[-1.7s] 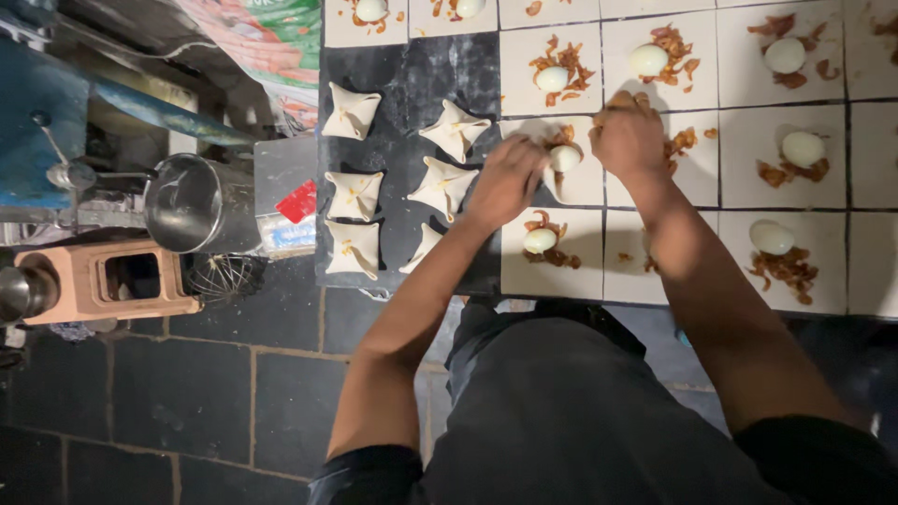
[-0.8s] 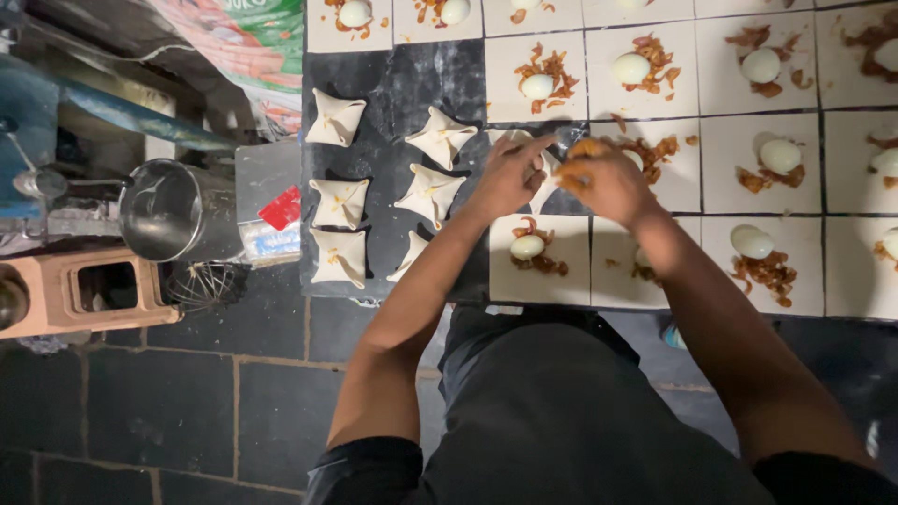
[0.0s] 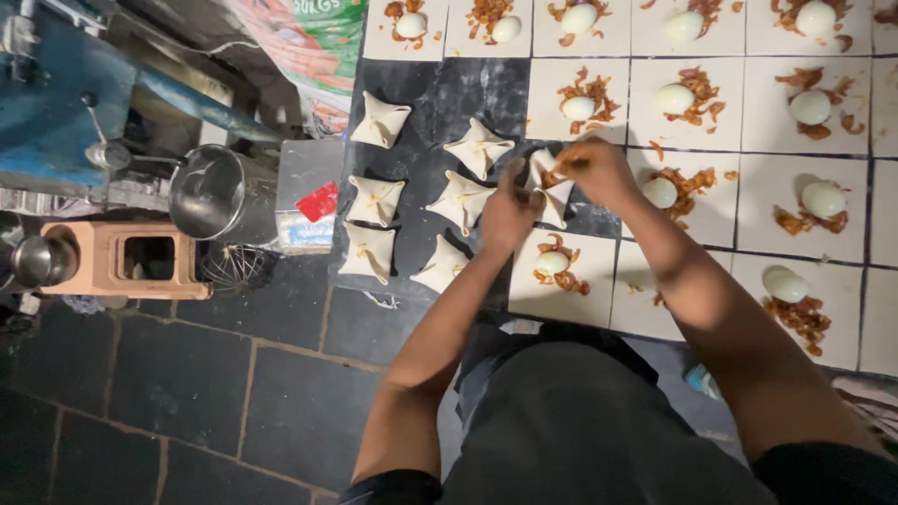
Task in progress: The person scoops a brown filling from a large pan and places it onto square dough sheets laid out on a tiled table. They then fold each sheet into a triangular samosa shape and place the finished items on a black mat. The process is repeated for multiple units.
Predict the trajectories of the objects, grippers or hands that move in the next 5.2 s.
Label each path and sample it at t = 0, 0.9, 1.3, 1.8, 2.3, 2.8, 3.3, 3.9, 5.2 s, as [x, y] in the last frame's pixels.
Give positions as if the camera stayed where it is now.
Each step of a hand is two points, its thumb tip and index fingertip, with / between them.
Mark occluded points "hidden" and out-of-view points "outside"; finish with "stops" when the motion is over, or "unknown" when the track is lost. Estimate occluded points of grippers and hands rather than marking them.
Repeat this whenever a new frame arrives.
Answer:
dough square with egg and filling: [561, 275] [561, 275] [566, 278] [570, 275] [572, 284] [572, 288] [559, 280] [547, 291] [549, 298]
dough square with egg and filling: [648, 290] [648, 290] [648, 290] [648, 290] [648, 290] [648, 290] [648, 290] [648, 290] [683, 300]
left hand: [538, 195]/[518, 162] [531, 218]/[523, 186] [513, 319]/[520, 304] [554, 270]/[555, 264] [562, 277]/[568, 245] [570, 283]/[575, 250] [540, 311]/[568, 279] [540, 293]/[510, 253] [651, 294]/[657, 259]
right hand: [559, 169]/[559, 162] [619, 246]/[623, 231] [606, 273]/[611, 265] [608, 262]/[614, 253] [587, 299]/[590, 287] [614, 323]/[609, 315] [579, 246]/[585, 238] [560, 315]/[550, 305] [691, 279]/[698, 272]

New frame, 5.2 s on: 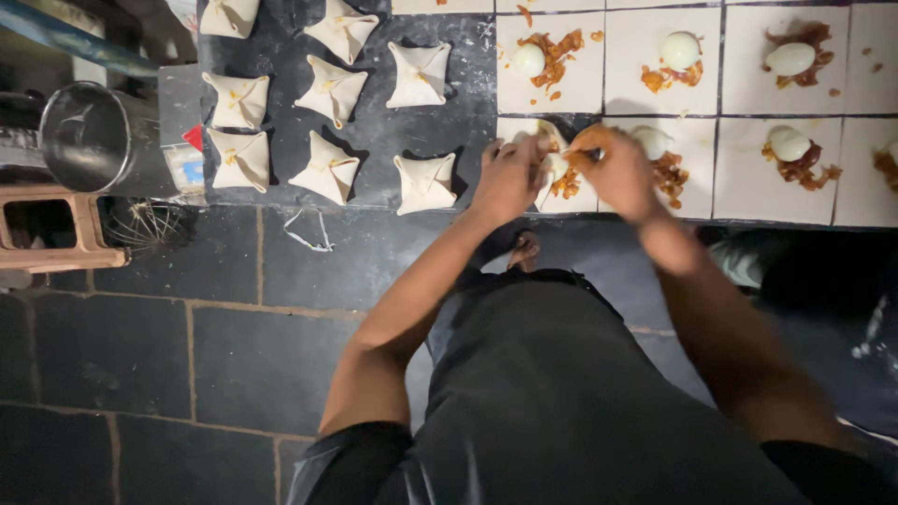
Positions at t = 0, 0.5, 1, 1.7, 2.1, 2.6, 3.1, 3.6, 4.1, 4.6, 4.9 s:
dough square with egg and filling: [550, 166] [556, 170] [550, 167] [534, 182] [535, 183] [545, 183] stops
left hand: [538, 176]/[540, 139] [546, 166]/[556, 134] [555, 170]/[572, 132] [519, 189]/[510, 155] [530, 194]/[511, 154] [502, 146]/[510, 126] [512, 128]/[513, 125] [514, 123]/[519, 103] [546, 67]/[535, 14] [557, 79]/[561, 32] [564, 88]/[576, 44]
right hand: [569, 154]/[575, 145] [567, 190]/[576, 171] [571, 178]/[572, 169] [540, 163]/[540, 153] [556, 176]/[546, 161] [592, 72]/[583, 47] [524, 47]/[529, 38] [550, 74]/[553, 58] [564, 84]/[565, 73] [598, 117]/[600, 111] [572, 78]/[578, 67]

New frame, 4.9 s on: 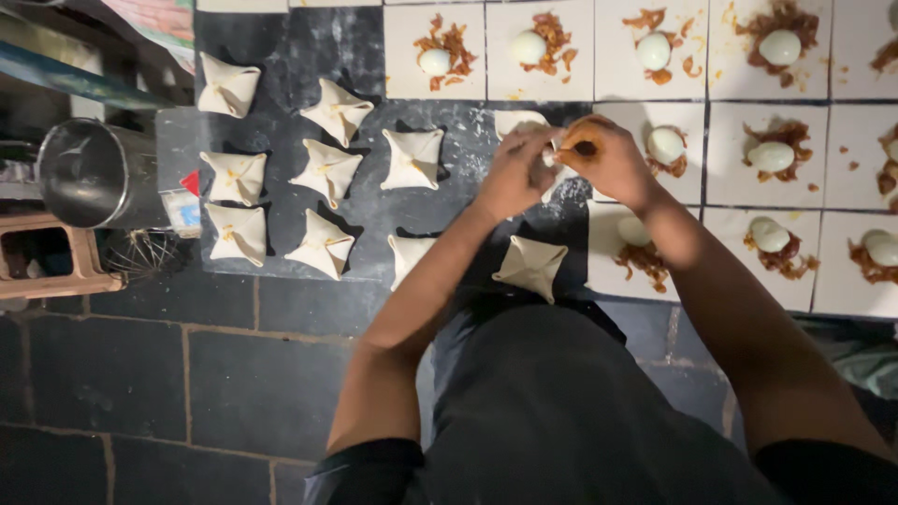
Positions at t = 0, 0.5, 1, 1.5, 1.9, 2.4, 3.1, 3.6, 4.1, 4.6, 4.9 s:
dough square with egg and filling: [540, 154] [542, 164] [542, 180] [556, 188] stops
dough square with egg and filling: [539, 50] [539, 50] [539, 50] [546, 59] [553, 57] [555, 62] [556, 63] [554, 71] [529, 102] [539, 102] [531, 105]
left hand: [551, 165]/[562, 129] [526, 181]/[522, 149] [523, 185]/[513, 149] [498, 114]/[501, 93] [542, 47]/[543, 1] [552, 35]/outside [560, 57]/[577, 4] [534, 100]/[580, 43] [523, 99]/[495, 53] [526, 110]/[507, 58] [400, 101]/[405, 92]
right hand: [559, 156]/[564, 145] [538, 128]/[540, 121] [555, 181]/[544, 174] [589, 18]/[596, 19] [578, 34]/[597, 5] [565, 49]/[583, 29] [599, 105]/[592, 96] [579, 49]/[579, 46] [543, 103]/[537, 94] [565, 28]/[564, 14] [488, 28]/[494, 15]

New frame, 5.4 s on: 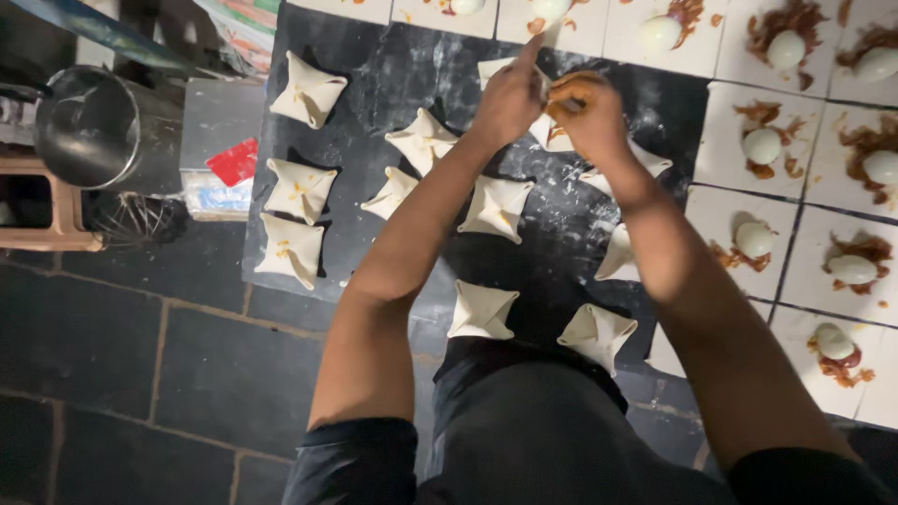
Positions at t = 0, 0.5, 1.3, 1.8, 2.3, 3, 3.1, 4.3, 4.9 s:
dough square with egg and filling: [537, 108] [539, 108] [530, 102] [519, 126] [526, 129] [519, 118] stops
left hand: [542, 83]/[541, 28] [549, 111]/[563, 50] [518, 122]/[504, 72] [508, 120]/[492, 72] [527, 122]/[529, 84] [594, 64]/[607, 43] [591, 66]/[604, 46] [640, 36]/[653, 20] outside
right hand: [542, 104]/[546, 92] [564, 125]/[563, 111] [528, 78]/[545, 62] [530, 139]/[510, 123] [651, 140]/[677, 114] outside outside [736, 5]/outside [687, 6]/outside

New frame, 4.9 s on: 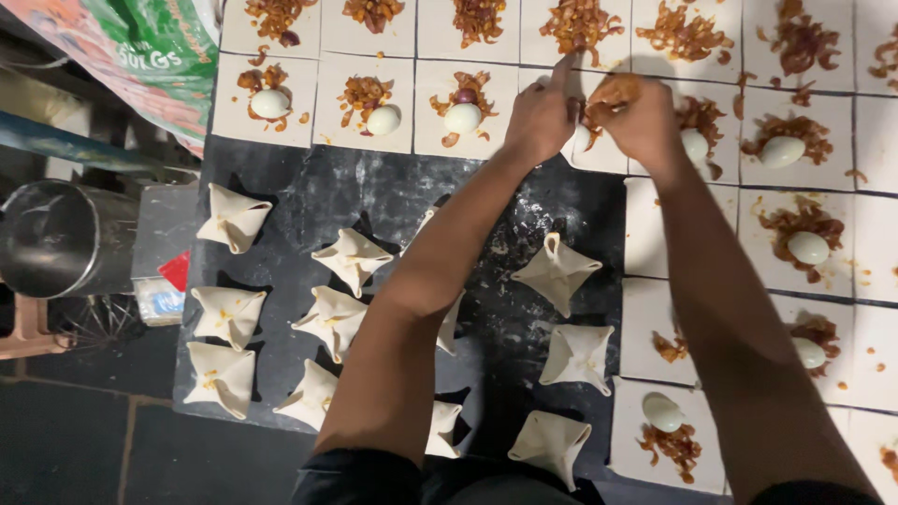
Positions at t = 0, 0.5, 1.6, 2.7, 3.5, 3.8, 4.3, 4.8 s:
dough square with egg and filling: [581, 125] [586, 130] [576, 156] [556, 173] stops
dough square with egg and filling: [466, 109] [466, 109] [466, 109] [468, 112] [481, 117] [466, 123] [460, 130] [457, 140]
left hand: [573, 100]/[568, 45] [580, 87]/[577, 41] [546, 166]/[587, 143] [417, 148]/[426, 133] [476, 115]/[473, 49] [487, 131]/[486, 69] [450, 136]/[434, 90] [462, 139]/[446, 91]
right hand: [597, 105]/[598, 95] [585, 114]/[588, 102] [590, 117]/[595, 112] [500, 80]/[521, 72] [530, 159]/[524, 151] [484, 120]/[482, 112] [480, 113]/[481, 105] [482, 160]/[474, 151]

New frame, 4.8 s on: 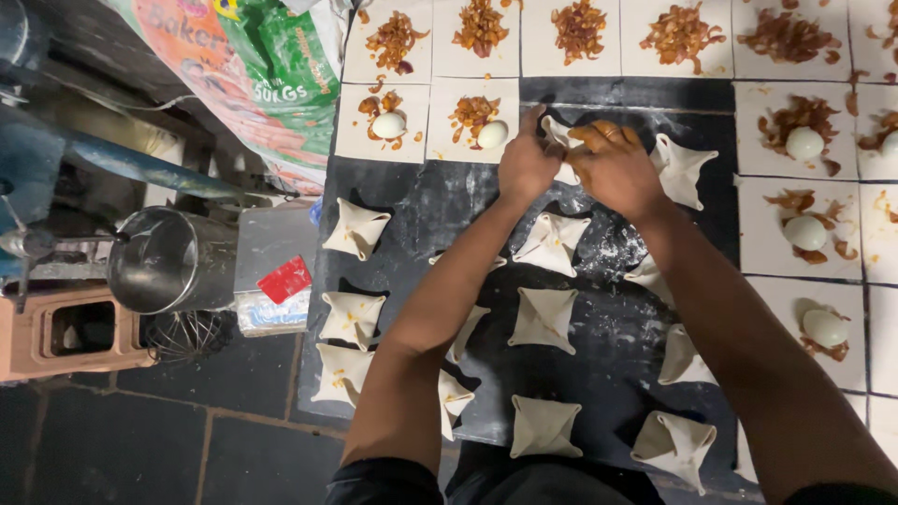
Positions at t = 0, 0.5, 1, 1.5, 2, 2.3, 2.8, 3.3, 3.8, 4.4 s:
dough square with egg and filling: [471, 119] [471, 119] [471, 119] [471, 119] [475, 121] [484, 131] [478, 132] [466, 158] [463, 173] [444, 178]
left hand: [556, 148]/[540, 104] [561, 143]/[543, 119] [564, 154]/[548, 117] [437, 160]/[440, 150] [463, 124]/[470, 107] [480, 103]/[472, 60] [493, 124]/[485, 72] [460, 170]/[479, 137] [452, 161]/[420, 125] [393, 154]/[398, 125]
right hand: [578, 166]/[570, 159] [576, 132]/[576, 126] [574, 133]/[586, 124] [491, 118]/[498, 103] [521, 89]/[530, 85] [486, 117]/[488, 107] [524, 149]/[527, 147] [484, 123]/[492, 123] [470, 166]/[468, 160] [450, 129]/[454, 123]

